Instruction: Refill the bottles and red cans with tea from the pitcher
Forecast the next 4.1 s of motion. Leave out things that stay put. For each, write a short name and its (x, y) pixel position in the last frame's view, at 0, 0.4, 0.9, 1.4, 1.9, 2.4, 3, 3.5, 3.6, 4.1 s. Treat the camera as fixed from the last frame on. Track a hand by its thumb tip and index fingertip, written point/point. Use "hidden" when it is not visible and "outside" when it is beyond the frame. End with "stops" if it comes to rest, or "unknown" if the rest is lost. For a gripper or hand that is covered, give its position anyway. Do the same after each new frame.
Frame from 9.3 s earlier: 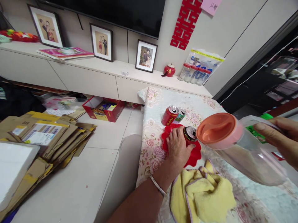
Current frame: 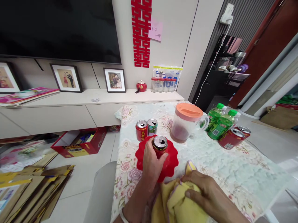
red can with black top band: (160, 149) (160, 149) (172, 156) (173, 157) (179, 162) (171, 157) (180, 163) (172, 154) (172, 154) (171, 152)
yellow towel with purple trim: (179, 199) (190, 189) (185, 186) (183, 191) (188, 192) (185, 193) (189, 196) (181, 194) (182, 194) (179, 194)
left hand: (163, 152)/(155, 138) (165, 152)/(156, 138) (180, 159)/(169, 143) (175, 158)/(169, 144) (180, 164)/(176, 148) (181, 161)/(166, 144) (191, 174)/(179, 151) (183, 162)/(170, 144) (184, 164)/(169, 143) (178, 159)/(170, 144)
right hand: (185, 191)/(179, 183) (202, 166)/(195, 160) (191, 160)/(185, 152) (188, 167)/(180, 163) (197, 160)/(189, 154) (193, 170)/(187, 167) (190, 149)/(183, 148) (185, 154)/(181, 149) stops

